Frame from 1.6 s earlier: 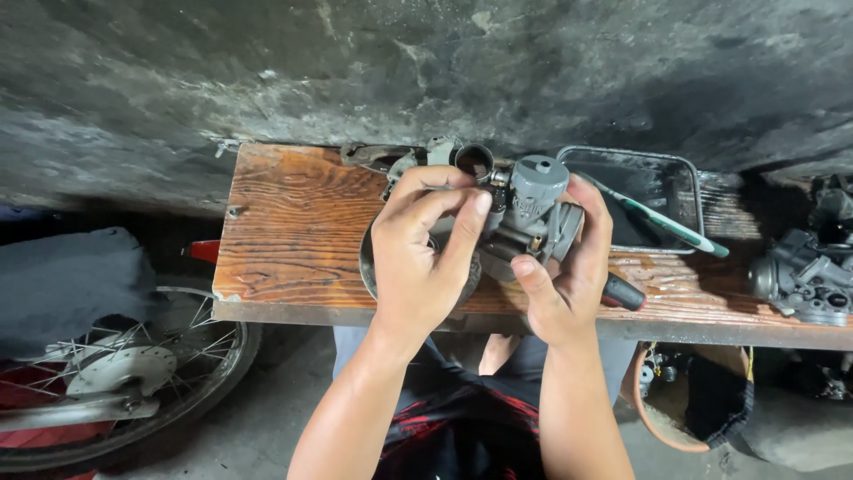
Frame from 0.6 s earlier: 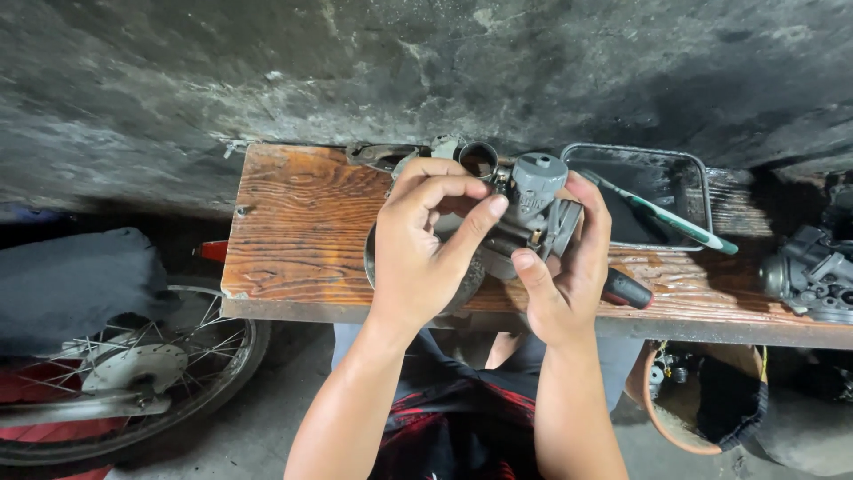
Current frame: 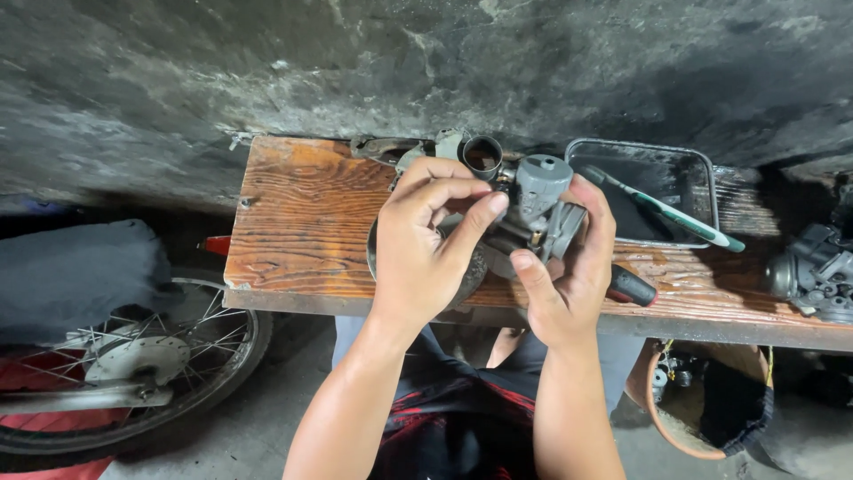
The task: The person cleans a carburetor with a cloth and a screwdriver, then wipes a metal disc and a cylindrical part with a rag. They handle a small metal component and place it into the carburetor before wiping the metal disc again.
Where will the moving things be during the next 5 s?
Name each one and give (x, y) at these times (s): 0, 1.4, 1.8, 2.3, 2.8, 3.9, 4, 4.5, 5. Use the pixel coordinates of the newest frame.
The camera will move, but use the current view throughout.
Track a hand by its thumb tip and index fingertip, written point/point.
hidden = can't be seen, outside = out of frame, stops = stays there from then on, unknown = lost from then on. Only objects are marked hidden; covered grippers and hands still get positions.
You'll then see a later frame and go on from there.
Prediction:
gray metal carburetor: (536, 219) (526, 233) (541, 237) (540, 241) (542, 236) (534, 240) (530, 240) (519, 248) (496, 202)
left hand: (498, 200)/(494, 194) (491, 202)/(492, 200) (517, 226)/(516, 193) (529, 255)/(521, 200) (510, 223)/(492, 215) (487, 210)/(493, 200) (484, 212)/(488, 200) (473, 216)/(470, 218) (488, 303)/(452, 197)
right hand: (524, 254)/(577, 185) (512, 268)/(570, 202) (552, 264)/(585, 198) (554, 264)/(580, 209) (512, 280)/(574, 233) (499, 277)/(578, 215) (496, 276)/(572, 217) (488, 287)/(557, 232) (516, 234)/(545, 183)

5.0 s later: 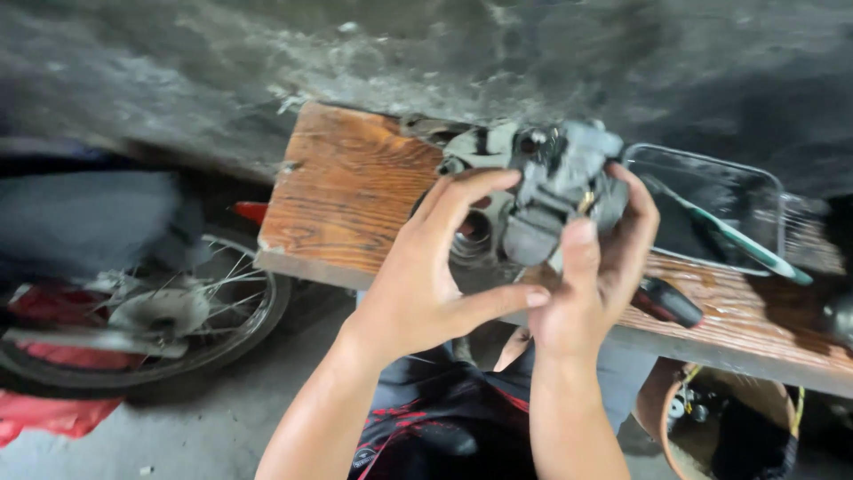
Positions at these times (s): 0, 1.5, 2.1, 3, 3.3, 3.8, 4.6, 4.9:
gray metal carburetor: (562, 191) (329, 131) stops
metal pulley disc with short slotted hub: (469, 237) (469, 237) (469, 237) (455, 213) (472, 219) (462, 237) (454, 217) (454, 216)
metal pulley disc with long shiny shaft: (469, 228) (469, 228) (469, 228) (411, 217) (444, 212) (427, 230) (425, 211) (427, 208)
left hand: (540, 296)/(515, 180) (356, 160)/(303, 102) (400, 215)/(386, 204) (408, 248)/(419, 223) (422, 265)/(420, 227) (432, 267)/(421, 222) (465, 235)/(450, 255) (473, 230)/(453, 262)
right hand: (583, 227)/(615, 179) (416, 415)/(415, 379) (451, 252)/(467, 214) (482, 233)/(481, 196) (482, 233)/(487, 195) (460, 270)/(481, 223) (471, 237)/(473, 212) (459, 229)/(468, 212)

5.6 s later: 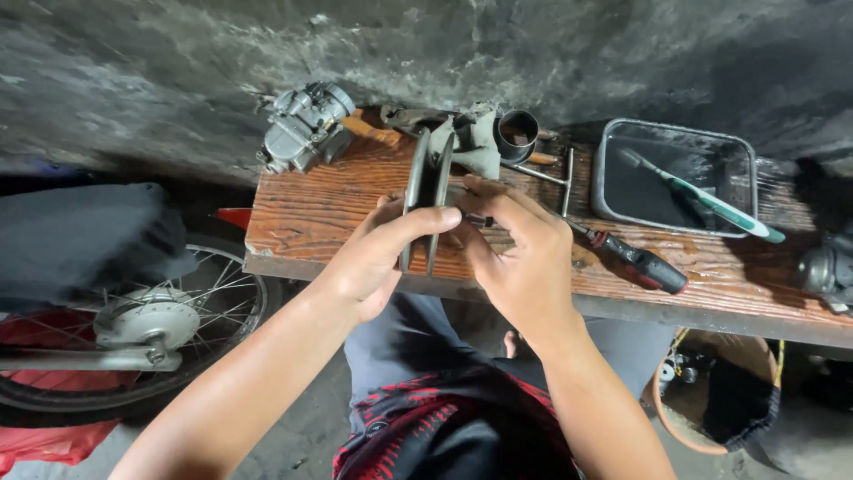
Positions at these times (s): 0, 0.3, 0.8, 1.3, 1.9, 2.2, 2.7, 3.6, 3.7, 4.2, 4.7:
metal pulley disc with short slotted hub: (441, 197) (446, 188) (454, 189) (450, 184) (449, 186) (447, 194) (459, 201) (463, 191) (462, 191) (466, 187) (470, 188)
metal pulley disc with long shiny shaft: (414, 193) (420, 186) (426, 181) (420, 174) (420, 174) (418, 185) (428, 197) (438, 182) stops
left hand: (462, 194)/(453, 218) (463, 190)/(453, 220) (462, 185)/(436, 214) (454, 183)/(439, 211) (452, 186)/(439, 214) (449, 204)/(430, 231) (459, 237)/(448, 226) (485, 207)/(468, 225) (480, 207)/(461, 217) (476, 205)/(474, 204) (476, 205)/(476, 202)
right hand: (446, 210)/(457, 205) (454, 195)/(459, 193) (527, 251)/(534, 245) (522, 217)/(523, 209) (545, 251)/(542, 243) (555, 218)/(555, 189) (475, 227)/(488, 184) (472, 197)/(473, 192) (471, 193)/(474, 193) (560, 258)/(570, 248) (559, 260)/(556, 246)

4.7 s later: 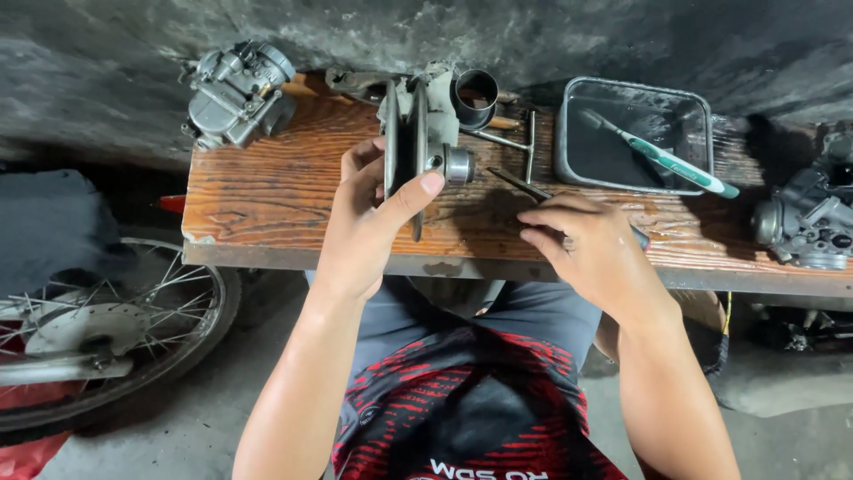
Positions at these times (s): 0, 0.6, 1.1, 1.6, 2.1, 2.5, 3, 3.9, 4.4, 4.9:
metal pulley disc with short slotted hub: (425, 160) (418, 187) (467, 229) (451, 233) (606, 164) (600, 110) (504, 106) (493, 113) (491, 113) (496, 121)
metal pulley disc with long shiny shaft: (392, 152) (381, 181) (420, 225) (411, 228) (266, 215) (283, 211) (346, 198) (354, 198) (352, 200) (357, 207)
left hand: (432, 178)/(433, 175) (396, 236)/(428, 184) (440, 342)/(448, 224) (420, 334)/(397, 159) (322, 324)/(226, 129) (228, 278)/(289, 138) (312, 243)/(349, 135) (324, 238)/(364, 140) (321, 243)/(358, 138) (340, 261)/(360, 145)
right hand: (524, 232)/(520, 217) (448, 283)/(505, 112) (447, 343)/(510, 147) (436, 330)/(486, 179) (671, 295)/(640, 67) (527, 186)/(675, 24) (457, 154)/(493, 49) (463, 176)/(480, 59) (467, 180)/(483, 60) (486, 189)/(545, 49)

